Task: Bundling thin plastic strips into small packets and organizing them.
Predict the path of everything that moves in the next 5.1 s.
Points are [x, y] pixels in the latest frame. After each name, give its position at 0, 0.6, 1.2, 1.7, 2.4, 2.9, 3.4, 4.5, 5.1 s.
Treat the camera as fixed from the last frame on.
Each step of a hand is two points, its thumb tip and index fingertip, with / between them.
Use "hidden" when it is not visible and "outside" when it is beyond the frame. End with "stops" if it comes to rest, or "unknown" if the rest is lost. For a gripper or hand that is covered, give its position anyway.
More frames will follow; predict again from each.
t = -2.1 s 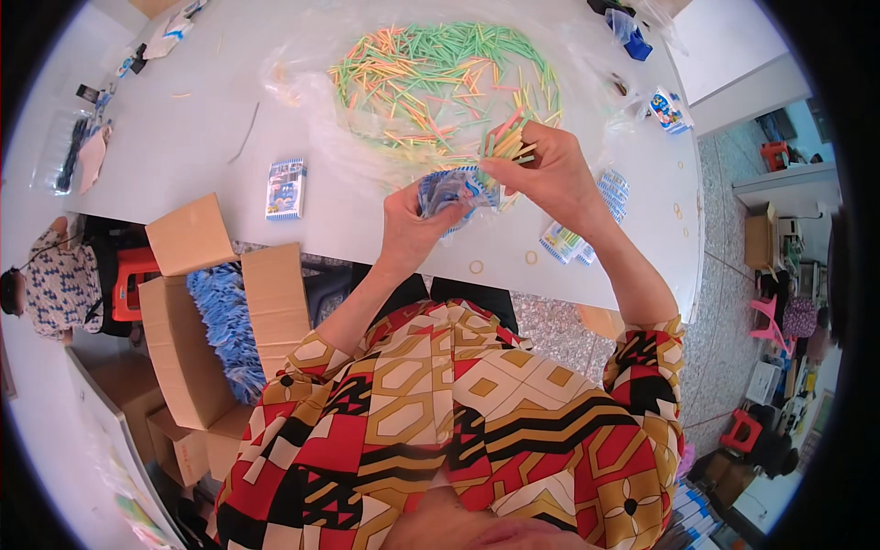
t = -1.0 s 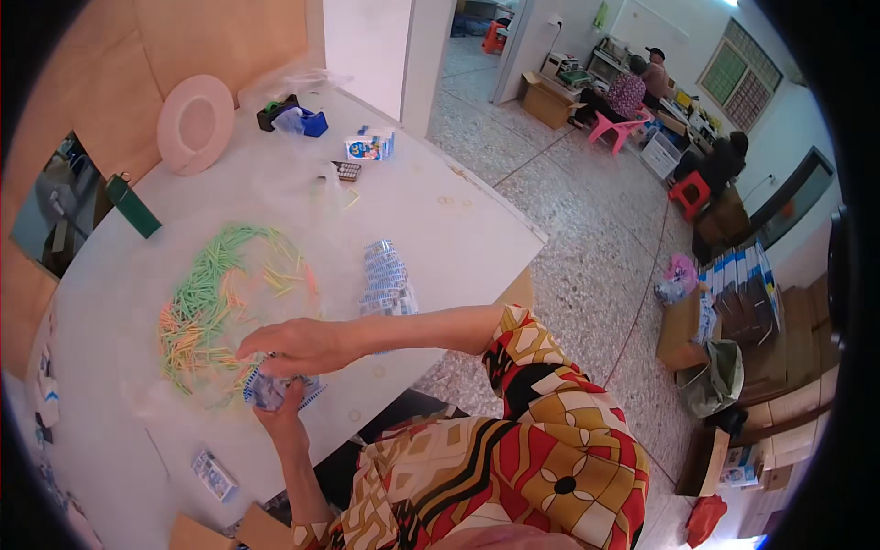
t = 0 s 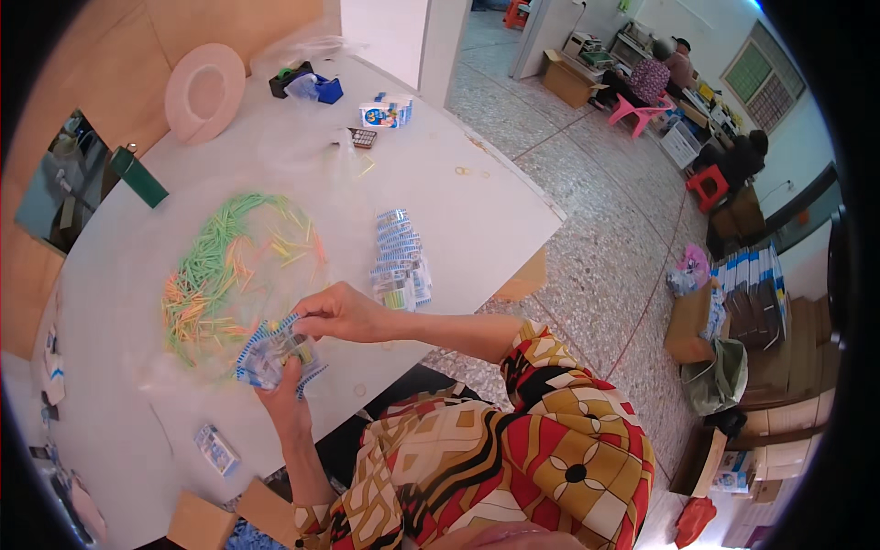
stack of empty blue-and-white packets: [261, 362] [269, 371] [303, 369] [304, 373] [305, 364] [296, 375] [289, 382] [266, 412] [257, 423]
blue-and-white packet: [290, 351] [314, 311] [343, 321] [364, 338] [405, 280] [391, 295] stops
blue-and-white packet: hidden hidden hidden hidden hidden [319, 363] [311, 363] [287, 392] [276, 404]
left hand: [290, 360]/[265, 338] [293, 371]/[268, 352] [325, 367]/[309, 347] [326, 370]/[313, 356] [323, 364]/[310, 349] [324, 372]/[310, 357] [320, 378]/[298, 363] [293, 401]/[274, 388] [281, 412]/[265, 402]
right hand: [300, 331]/[296, 333] [336, 288]/[325, 293] [363, 305]/[351, 305] [375, 339]/[365, 327] [414, 268]/[412, 250] [324, 355]/[335, 342] [326, 359]/[311, 346] [290, 241]/[293, 228] [257, 199]/[251, 200]

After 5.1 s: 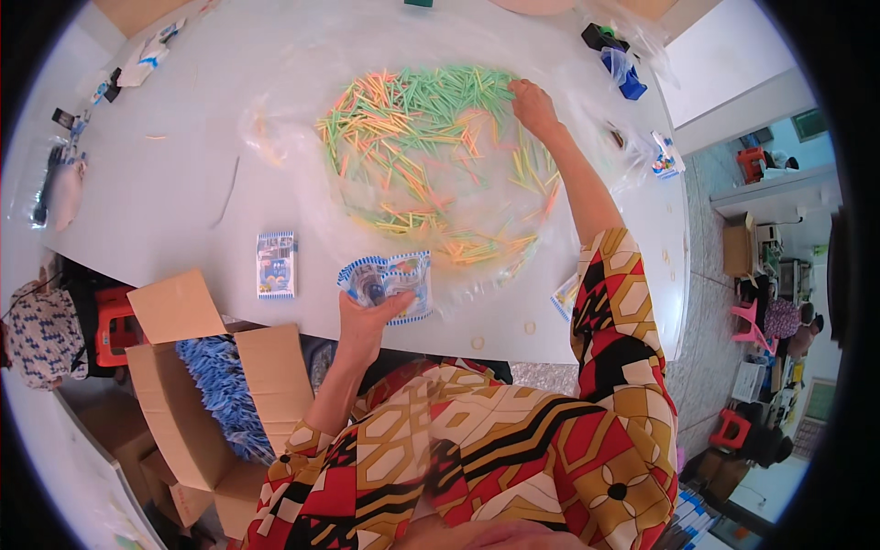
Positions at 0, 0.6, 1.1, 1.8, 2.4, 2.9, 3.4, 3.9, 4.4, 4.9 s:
stack of empty blue-and-white packets: [370, 282] [373, 276] [379, 278] [378, 280] [409, 276] [413, 270] [436, 268] [437, 261] [434, 258] [425, 259]
blue-and-white packet: [408, 283] [407, 267] [413, 269] [417, 281] [474, 309] [470, 307] [483, 310] [483, 301] stops
bunch of green plastic strips: hidden hidden hidden [514, 93] [507, 162] [536, 159] [523, 233] [501, 240] [488, 230] [482, 234]
left hand: [409, 295]/[396, 270] [410, 292]/[398, 265] [414, 293]/[403, 269] [416, 299]/[404, 268] [450, 297]/[441, 263] [447, 291]/[434, 262] [466, 286]/[457, 262] [469, 279]/[460, 262] [468, 275]/[461, 258] [468, 279]/[457, 252]
right hand: [518, 98]/[512, 93] [511, 92]/[508, 80] [480, 86]/[469, 82] [505, 103]/[509, 101] [496, 173]/[498, 167] [512, 172]/[515, 171] [502, 250]/[502, 244] [498, 242]/[487, 236] [549, 202]/[492, 210] [521, 219]/[484, 202]

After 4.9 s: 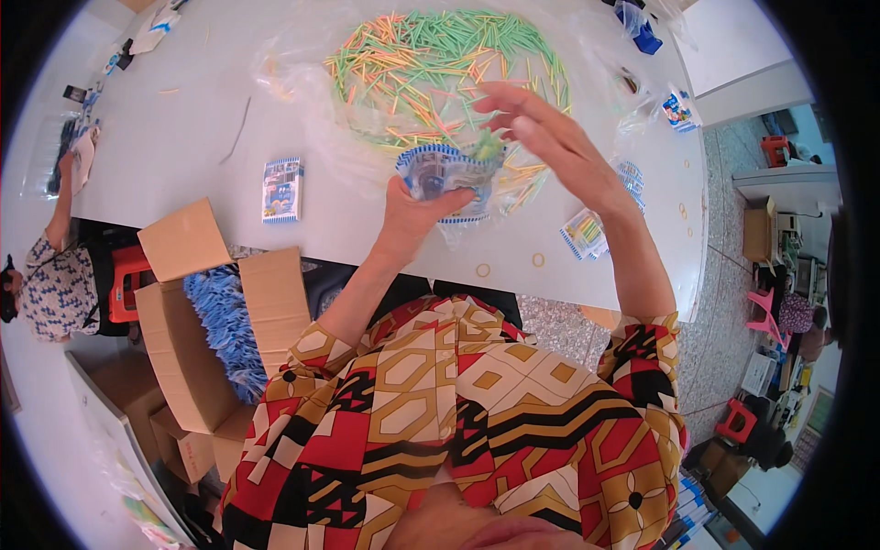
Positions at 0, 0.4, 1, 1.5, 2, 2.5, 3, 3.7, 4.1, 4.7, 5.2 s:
stack of empty blue-and-white packets: [426, 173] [435, 175] [436, 171] [451, 178] [467, 197] [441, 196] [430, 187] [403, 191] [380, 192] [381, 193] [391, 200]
blue-and-white packet: [470, 181] [481, 185] [539, 202] [582, 227] [574, 235] stops
blue-and-white packet: hidden hidden hidden hidden hidden [469, 202] [466, 196] [435, 200] [413, 200] [414, 198] [425, 206]
bunch of green plastic strips: [485, 150] [483, 172] hidden hidden hidden hidden hidden hidden hidden hidden hidden
left hand: [470, 194]/[461, 169] [473, 202]/[466, 170] [459, 179]/[467, 169] [469, 185]/[476, 180] [482, 212]/[484, 195] [467, 215]/[466, 191] [466, 212]/[456, 184] [438, 211]/[425, 183] [415, 210]/[397, 188] [414, 208]/[401, 188] [424, 218]/[410, 195]
right hand: [519, 121]/[482, 109] [513, 174]/[501, 156] [564, 209]/[561, 199] [612, 230]/[620, 219] [497, 202]/[502, 188] [490, 190]/[490, 182] [498, 201]/[497, 171] [516, 94]/[512, 87] [495, 42]/[510, 37] [496, 40]/[498, 35] [512, 46]/[521, 50]

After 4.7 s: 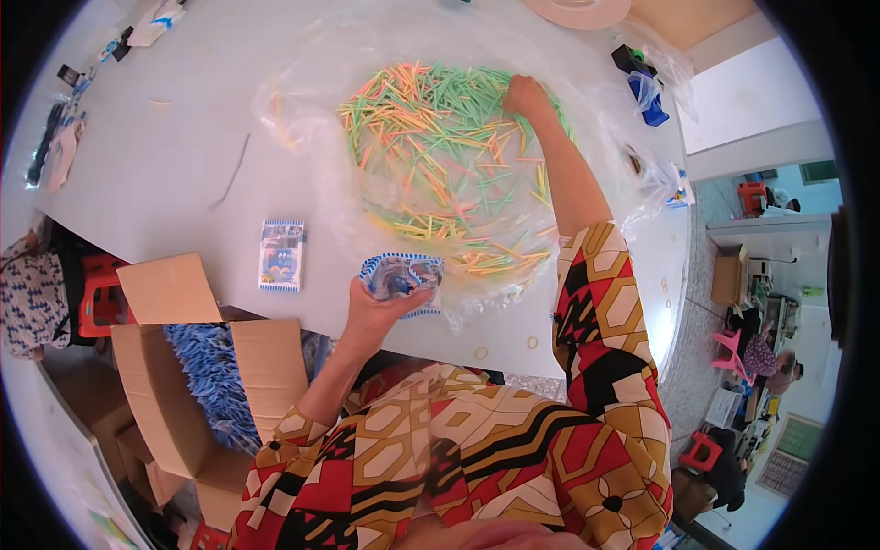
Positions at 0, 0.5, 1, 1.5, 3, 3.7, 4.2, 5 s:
stack of empty blue-and-white packets: [392, 276] [403, 288] [423, 294] [446, 297] [447, 291] [447, 283] [469, 284] [450, 315]
blue-and-white packet: [424, 282] [436, 294] [456, 299] [480, 300] [491, 301] [560, 296] [579, 319] [579, 319]
bunch of green plastic strips: hidden [535, 100] [531, 194] [568, 305] [485, 315] hidden hidden hidden
left hand: [426, 296]/[413, 273] [436, 309]/[423, 283] [452, 316]/[439, 285] [472, 323]/[467, 293] [482, 322]/[477, 280] [459, 292]/[466, 272] [480, 287]/[481, 266] [463, 328]/[463, 305]
right hand: [509, 100]/[512, 94] [526, 111]/[534, 115] [518, 199]/[519, 195] [556, 316]/[554, 306] [537, 281]/[518, 265] [581, 308]/[578, 297] [587, 304]/[603, 295] [491, 335]/[497, 328]

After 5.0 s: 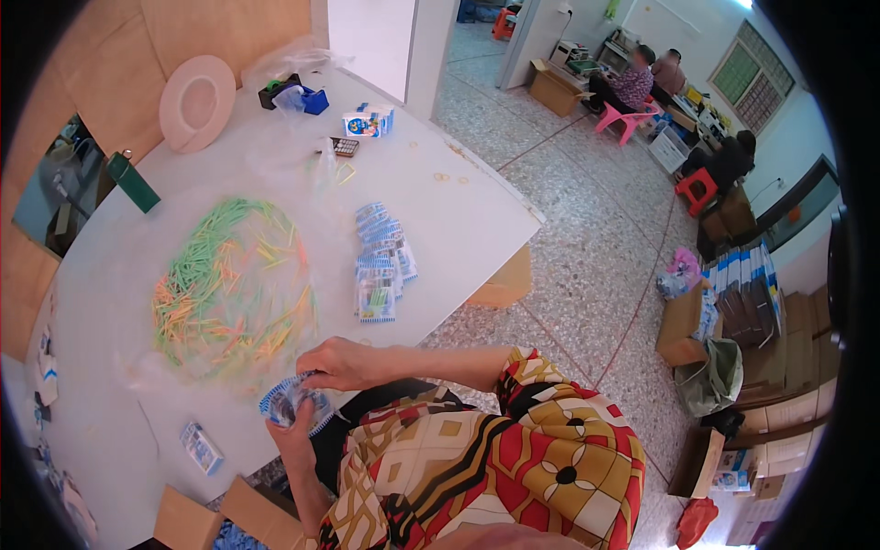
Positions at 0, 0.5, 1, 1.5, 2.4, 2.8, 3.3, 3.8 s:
stack of empty blue-and-white packets: [287, 403] [275, 401] [221, 439] [227, 452] [240, 446] [237, 451] [229, 448] [231, 445]
blue-and-white packet: [314, 400] [291, 385] [236, 420] [242, 434] [256, 429] [251, 433] [242, 431] [245, 428]
large clear plastic bag: [231, 289] [231, 289] [231, 289] [245, 319] [236, 317] [227, 318] [217, 320] [217, 320]
left hand: [303, 401]/[290, 388] [305, 399]/[286, 390] [246, 424]/[229, 416] [248, 435]/[232, 432] [260, 432]/[246, 428] [257, 438]/[238, 434] [246, 434]/[233, 431] [249, 430]/[237, 427]
right hand: [309, 389]/[312, 380] [296, 385]/[280, 376] [302, 385]/[291, 383] [305, 344]/[299, 341] [293, 327]/[288, 328] [236, 279]/[239, 272] [217, 284]/[209, 279] [222, 283]/[210, 285]

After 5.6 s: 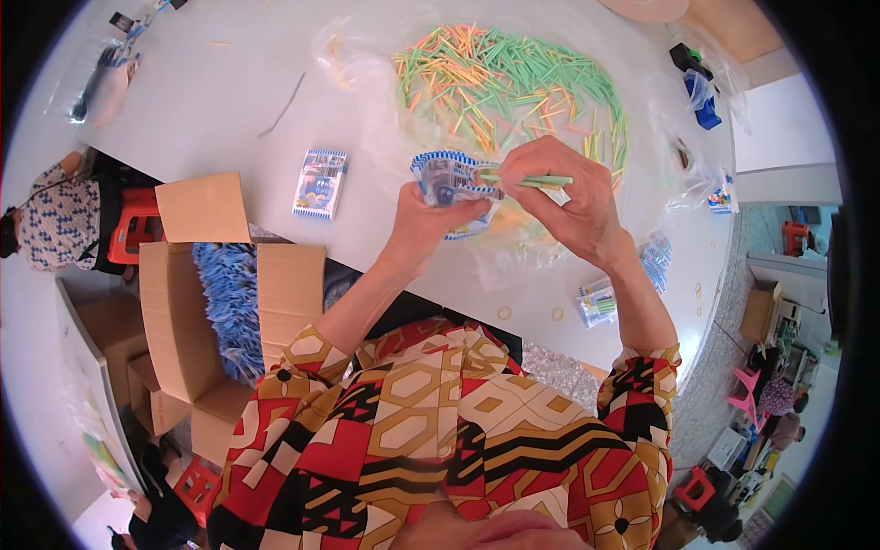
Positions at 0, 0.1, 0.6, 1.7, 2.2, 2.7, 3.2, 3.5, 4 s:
stack of empty blue-and-white packets: [444, 180] [452, 186] [453, 183] [448, 185] [465, 203] [477, 218] [476, 230] [472, 215] [472, 219]
blue-and-white packet: [478, 194] [482, 197] [487, 198] [564, 222] [600, 300] [618, 304] stops
bunch of green and yellow plastic strips: [529, 180] [530, 173] [522, 162] hidden hidden hidden hidden hidden hidden
left hand: [483, 204]/[477, 182] [484, 209]/[481, 189] [484, 213]/[481, 188] [467, 188]/[480, 181] [480, 206]/[493, 207] [495, 234]/[495, 222] [484, 248]/[484, 236] [482, 236]/[480, 225] [485, 246]/[484, 237]
right hand: [515, 188]/[513, 177] [513, 187]/[512, 179] [505, 181]/[508, 169] [597, 224]/[590, 216] [616, 312]/[618, 303] [567, 269]/[583, 247] [506, 229]/[508, 223] [504, 224]/[511, 217] [508, 221]/[507, 218]

